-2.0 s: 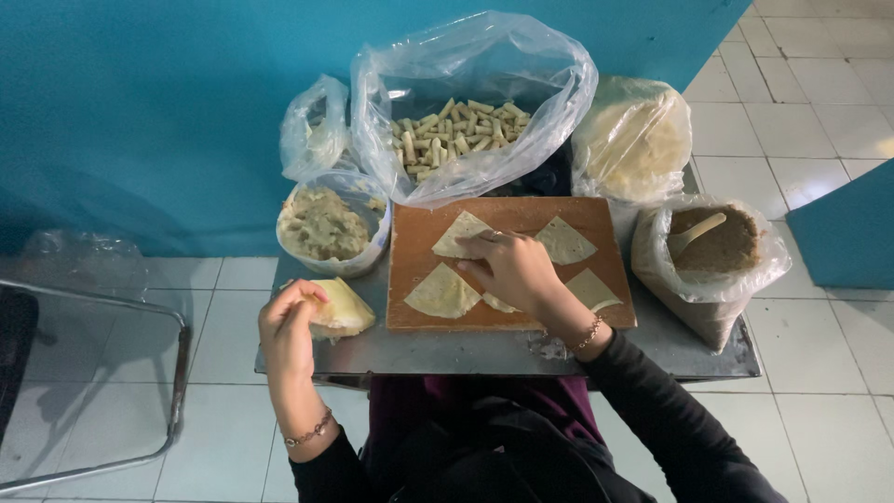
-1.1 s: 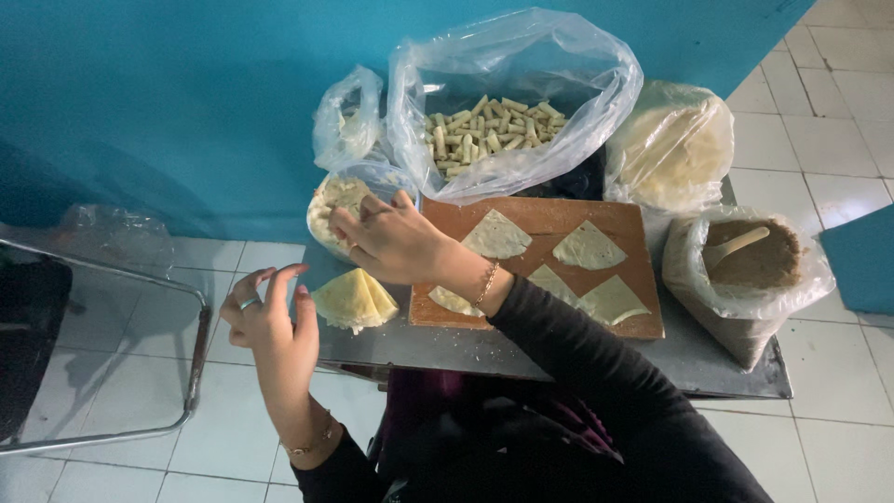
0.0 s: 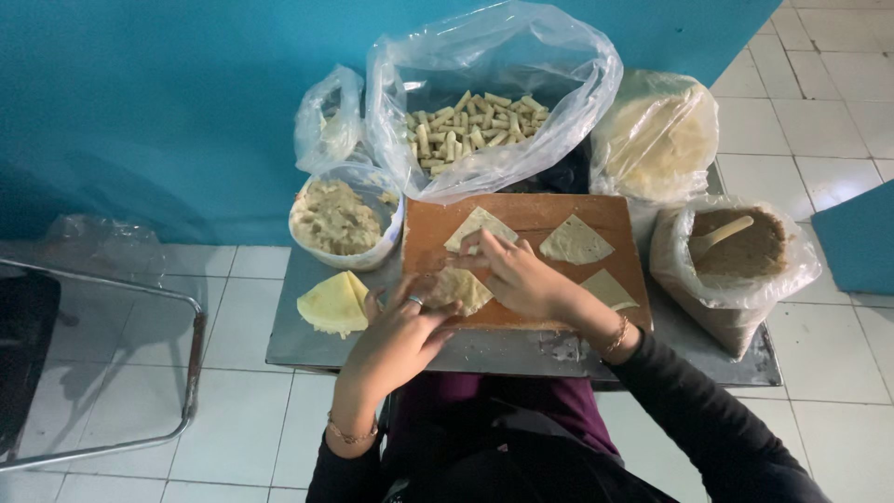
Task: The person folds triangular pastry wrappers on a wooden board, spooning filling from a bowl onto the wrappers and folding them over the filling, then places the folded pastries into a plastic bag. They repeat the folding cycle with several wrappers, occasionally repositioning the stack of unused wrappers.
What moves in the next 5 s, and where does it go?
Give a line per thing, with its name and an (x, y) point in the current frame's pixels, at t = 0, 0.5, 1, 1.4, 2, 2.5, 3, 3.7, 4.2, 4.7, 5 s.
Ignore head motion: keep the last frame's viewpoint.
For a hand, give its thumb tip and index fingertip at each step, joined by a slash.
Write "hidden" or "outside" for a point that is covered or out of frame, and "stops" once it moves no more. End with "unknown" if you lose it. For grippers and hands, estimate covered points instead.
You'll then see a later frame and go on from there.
left hand: (451, 337)/(458, 311) (454, 331)/(467, 308) (456, 333)/(467, 309) (453, 334)/(470, 310) (452, 335)/(469, 309) (451, 334)/(469, 312) (450, 334)/(466, 313) (529, 322)/(529, 304) stops
right hand: (489, 275)/(472, 246) (506, 302)/(473, 271) (501, 304)/(450, 276) (502, 280)/(462, 254) (498, 292)/(468, 263) (502, 288)/(472, 264) (494, 288)/(475, 259) (563, 306)/(552, 284) (559, 309)/(544, 264) (571, 304)/(539, 266) (569, 304)/(537, 275)

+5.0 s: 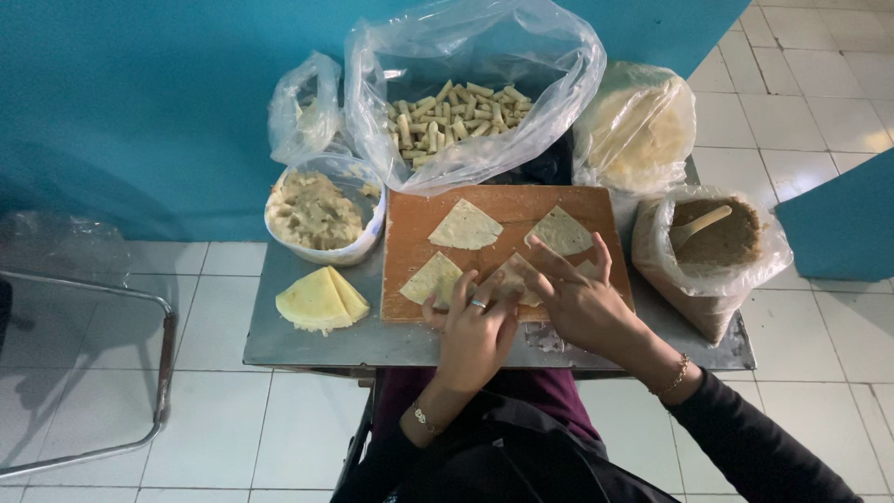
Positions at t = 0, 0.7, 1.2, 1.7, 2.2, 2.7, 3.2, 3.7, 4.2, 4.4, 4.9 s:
left hand: (513, 315)/(519, 293) (513, 312)/(519, 292) (515, 316)/(512, 305) (516, 318)/(513, 303) (515, 314)/(512, 302) (512, 314)/(503, 309) (519, 313)/(511, 299) (520, 317)/(508, 311) (523, 314)/(511, 305) (522, 310)/(517, 302) (568, 335)/(572, 300)
right hand: (553, 295)/(521, 267) (559, 299)/(543, 267) (538, 305)/(517, 291) (544, 306)/(525, 294) (545, 315)/(527, 293) (341, 236)/(342, 221) (295, 244)/(300, 222) (298, 248)/(302, 233) (331, 218)/(328, 194) (453, 230)/(439, 171) (643, 256)/(630, 243)

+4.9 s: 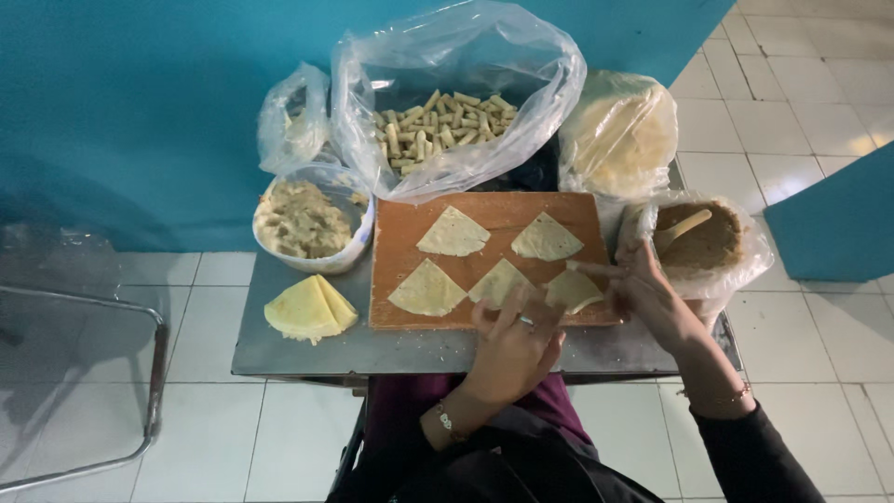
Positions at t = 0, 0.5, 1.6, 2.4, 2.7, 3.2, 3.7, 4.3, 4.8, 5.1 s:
left hand: (559, 340)/(562, 305) (564, 342)/(569, 307) (561, 340)/(572, 309) (557, 342)/(570, 318) (562, 330)/(566, 309) (551, 282)/(546, 258) (548, 280)/(544, 264) stops
right hand: (631, 260)/(618, 247) (615, 323)/(588, 273) (601, 310)/(577, 282) (603, 322)/(595, 297) (610, 287)/(595, 238) (563, 235)/(561, 188) (574, 256)/(555, 207) (572, 261)/(535, 238) (578, 260)/(566, 233) (564, 263)/(539, 237)

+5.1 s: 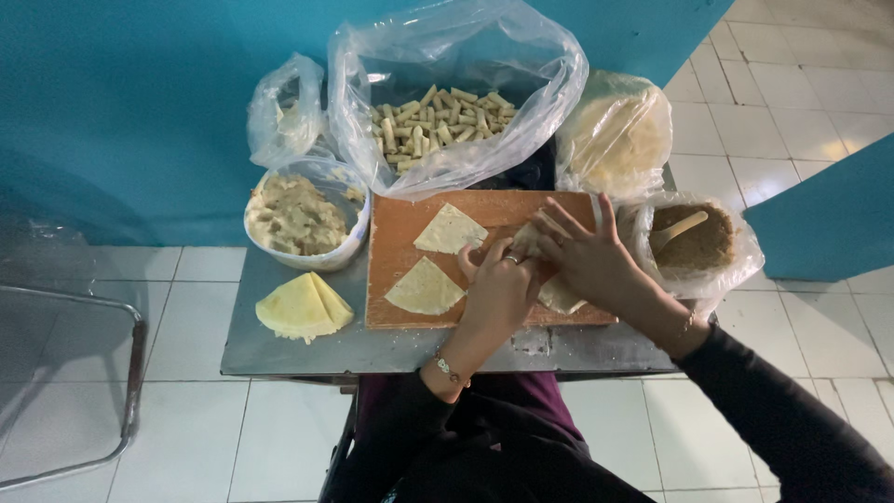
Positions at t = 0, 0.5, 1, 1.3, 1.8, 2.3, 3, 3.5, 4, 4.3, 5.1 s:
left hand: (537, 274)/(540, 268) (538, 275)/(537, 263) (461, 264)/(458, 252) (461, 268)/(460, 255) (458, 264)/(458, 250) (457, 261)/(460, 248) (455, 263)/(460, 246) (457, 258)/(463, 244) (433, 258)/(435, 249) (407, 266)/(410, 255) (408, 271)/(412, 265)
right hand: (557, 262)/(532, 236) (579, 229)/(561, 193) (475, 229)/(457, 172) (492, 238)/(449, 200) (487, 239)/(447, 211) (493, 243)/(451, 227) (497, 228)/(462, 200) (501, 225)/(469, 202) (508, 238)/(458, 208) (501, 257)/(451, 239) (507, 263)/(466, 240)

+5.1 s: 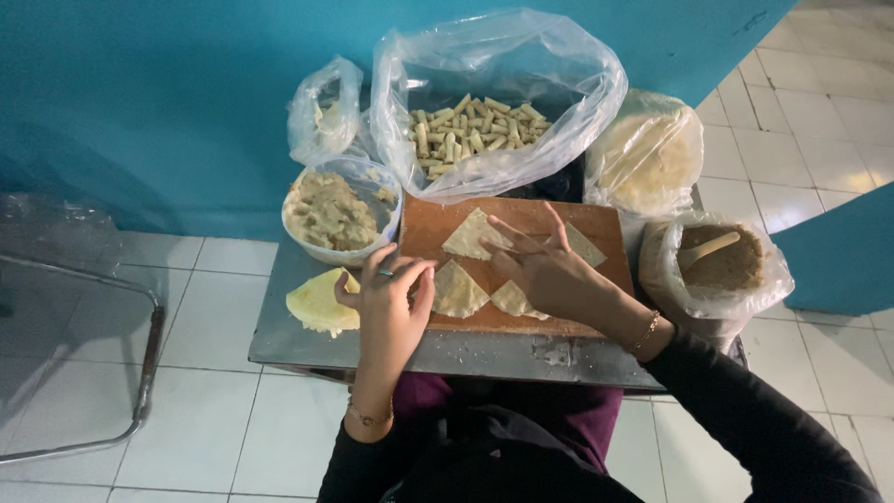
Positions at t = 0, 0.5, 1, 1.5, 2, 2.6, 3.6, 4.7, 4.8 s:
small pale plastic spoon: (708, 247) (708, 247) (708, 247) (708, 247) (708, 247) (708, 247) (717, 257) (728, 267) (733, 266)
left hand: (430, 273)/(434, 268) (429, 276)/(431, 271) (424, 277)/(430, 271) (421, 277)/(424, 269) (406, 274)/(408, 264) (408, 274)/(411, 264) (389, 281)/(397, 280) stops
right hand: (527, 273)/(488, 247) (535, 257)/(503, 234) (541, 274)/(515, 253) (482, 287)/(461, 261) (513, 256)/(491, 232) (522, 265)/(507, 244) (748, 253)/(753, 254) (778, 261)/(772, 261) (777, 263)/(773, 263)

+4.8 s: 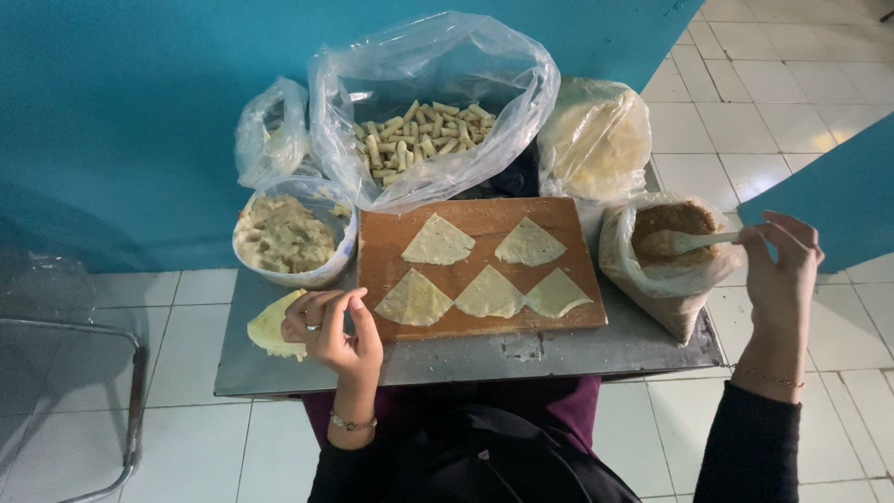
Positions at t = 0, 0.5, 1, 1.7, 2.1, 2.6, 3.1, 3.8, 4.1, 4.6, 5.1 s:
small pale plastic spoon: (697, 240) (700, 235) (708, 227) (526, 271) (523, 272) (523, 270) (522, 274) (524, 264) (451, 280) stops
left hand: (355, 295)/(364, 291) (355, 297)/(363, 293) (359, 294)/(366, 291) (474, 327)/(484, 300) (473, 324)/(482, 300) (478, 324)/(488, 302) (478, 326)/(491, 302) (423, 317)/(443, 299) (378, 316)/(408, 298) (386, 315)/(413, 300) (393, 324)/(411, 311)
right hand: (740, 232)/(736, 232) (749, 225)/(744, 228) (768, 219)/(759, 212) (560, 247)/(558, 246) (555, 249)/(554, 247) (559, 248)/(558, 247) (560, 251)/(558, 248) (560, 246)/(558, 241) (490, 265)/(492, 258) (489, 276)/(487, 269) (492, 278)/(490, 271)

